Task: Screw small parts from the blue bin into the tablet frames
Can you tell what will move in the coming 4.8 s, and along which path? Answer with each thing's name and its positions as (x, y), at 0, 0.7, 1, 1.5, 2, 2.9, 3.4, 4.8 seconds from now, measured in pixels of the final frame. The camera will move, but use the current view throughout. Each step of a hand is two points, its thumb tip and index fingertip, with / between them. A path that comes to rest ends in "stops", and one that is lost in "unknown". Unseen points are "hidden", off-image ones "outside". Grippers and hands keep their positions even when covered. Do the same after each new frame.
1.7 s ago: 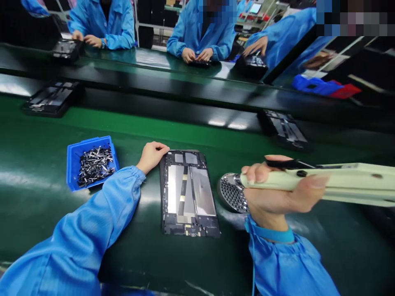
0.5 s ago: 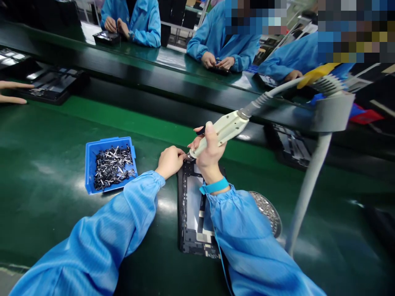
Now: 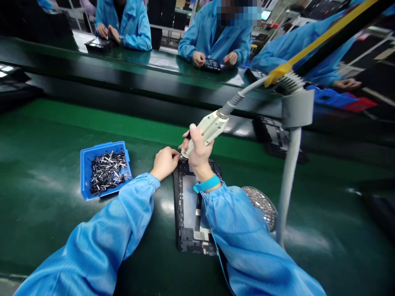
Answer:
cream electric screwdriver: (207, 132) outside (355, 196) (343, 192) (336, 187) (379, 217) (373, 214) outside
open black tablet frame: (194, 207) (194, 207) (200, 203) (195, 164) (175, 111) (125, 107) stops
left hand: (177, 156)/(179, 157) (171, 155)/(173, 156) (169, 153)/(167, 148) (187, 198)/(201, 191) (167, 133)/(172, 128) (196, 159)/(188, 159) (196, 159)/(188, 160) unknown
right hand: (189, 125)/(186, 138) (352, 178)/(339, 185) (325, 181)/(319, 185) (324, 179)/(312, 177) (318, 179)/(310, 178) outside/(315, 194) outside/(308, 192) outside/(374, 214)

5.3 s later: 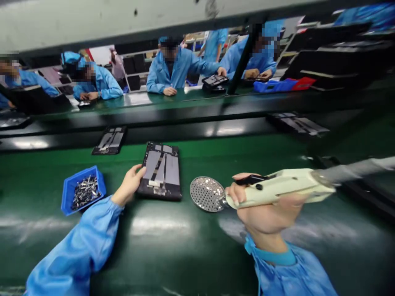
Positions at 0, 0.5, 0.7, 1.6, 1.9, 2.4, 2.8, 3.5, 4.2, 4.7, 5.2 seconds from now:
cream electric screwdriver: (281, 188) (188, 213) (172, 214) (174, 216) (171, 217) (258, 184) (255, 177) (248, 175) (252, 177) (245, 180) (237, 184)
open black tablet frame: (160, 170) (165, 202) stops
small metal strip part: hidden hidden hidden (93, 181) (118, 190) (175, 209) (161, 174) (150, 163) (145, 164) (147, 166) (151, 169)
left hand: (148, 165)/(145, 165) (109, 188)/(111, 190) (111, 188)/(104, 193) (94, 178)/(90, 181) (147, 193)/(149, 194) (171, 207)/(174, 211) (161, 173)/(158, 171) (149, 166)/(146, 165) (145, 165)/(143, 165) (145, 166)/(146, 168) (147, 168)/(148, 170)
right hand: (305, 197)/(236, 179) (196, 226)/(170, 209) (177, 225)/(161, 210) (175, 231)/(162, 218) (174, 231)/(161, 214) (275, 190)/(225, 180) (266, 179)/(228, 172) (254, 178)/(224, 174) (257, 176)/(225, 172) unknown

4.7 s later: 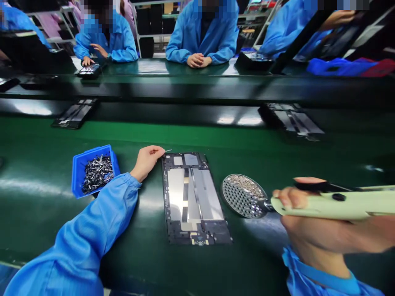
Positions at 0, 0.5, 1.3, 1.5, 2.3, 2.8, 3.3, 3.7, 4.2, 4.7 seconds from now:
cream electric screwdriver: (350, 200) (345, 206) (229, 142) (224, 144) (227, 143) (228, 142) (230, 143) (194, 121) (172, 124) (172, 126)
small metal strip part: (167, 150) (169, 154) (188, 177) (189, 176) (186, 179) (186, 179) (186, 180) (168, 152) stops
left hand: (165, 151)/(164, 153) (165, 153)/(166, 155) (186, 179)/(185, 177) (188, 180)/(190, 180) (186, 179)/(186, 182) (185, 179)/(186, 182) (186, 182)/(186, 181) (164, 149)/(168, 152) (167, 155)/(171, 155) (167, 154)/(170, 156)

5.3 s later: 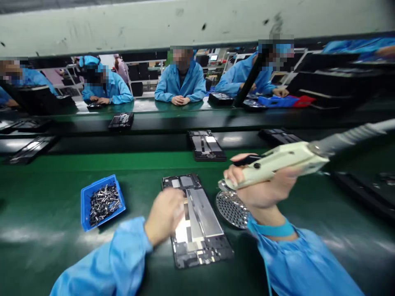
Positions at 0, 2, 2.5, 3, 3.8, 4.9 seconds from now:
cream electric screwdriver: (275, 165) (309, 193) (302, 193) (297, 194) (293, 236) (278, 270)
open black tablet frame: (206, 145) (194, 213) (193, 221) stops
small metal strip part: hidden hidden hidden hidden (119, 193) (211, 220)
left hand: (186, 214)/(189, 204) (170, 216)/(156, 204) unknown
right hand: (297, 166)/(236, 161) (325, 198)/(274, 185) (316, 197)/(271, 184) (310, 197)/(265, 186) (330, 262)/(235, 230) (296, 283)/(232, 249)

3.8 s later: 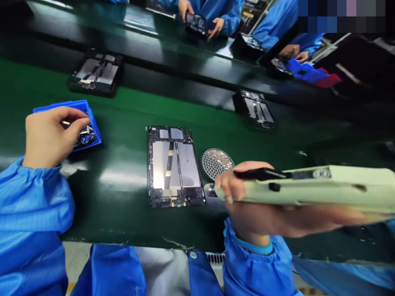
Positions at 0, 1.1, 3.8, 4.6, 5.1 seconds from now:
cream electric screwdriver: (315, 188) (273, 219) hidden (173, 80) (169, 86)
small metal strip part: (86, 125) (190, 169) (154, 128) stops
left hand: (87, 118)/(85, 120) (190, 172)/(191, 174) (150, 126)/(152, 130) stops
right hand: (368, 221)/(224, 177) (294, 233)/(214, 194) unknown

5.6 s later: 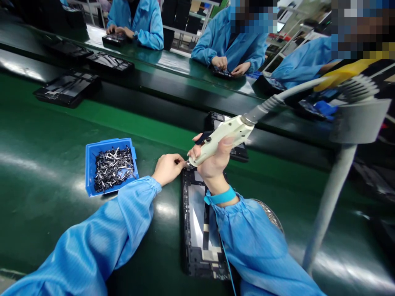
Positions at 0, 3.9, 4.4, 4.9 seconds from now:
cream electric screwdriver: (221, 139) (390, 250) outside (389, 250)
right hand: (233, 138)/(196, 140) outside/(327, 216) outside/(323, 216) outside/(323, 220)

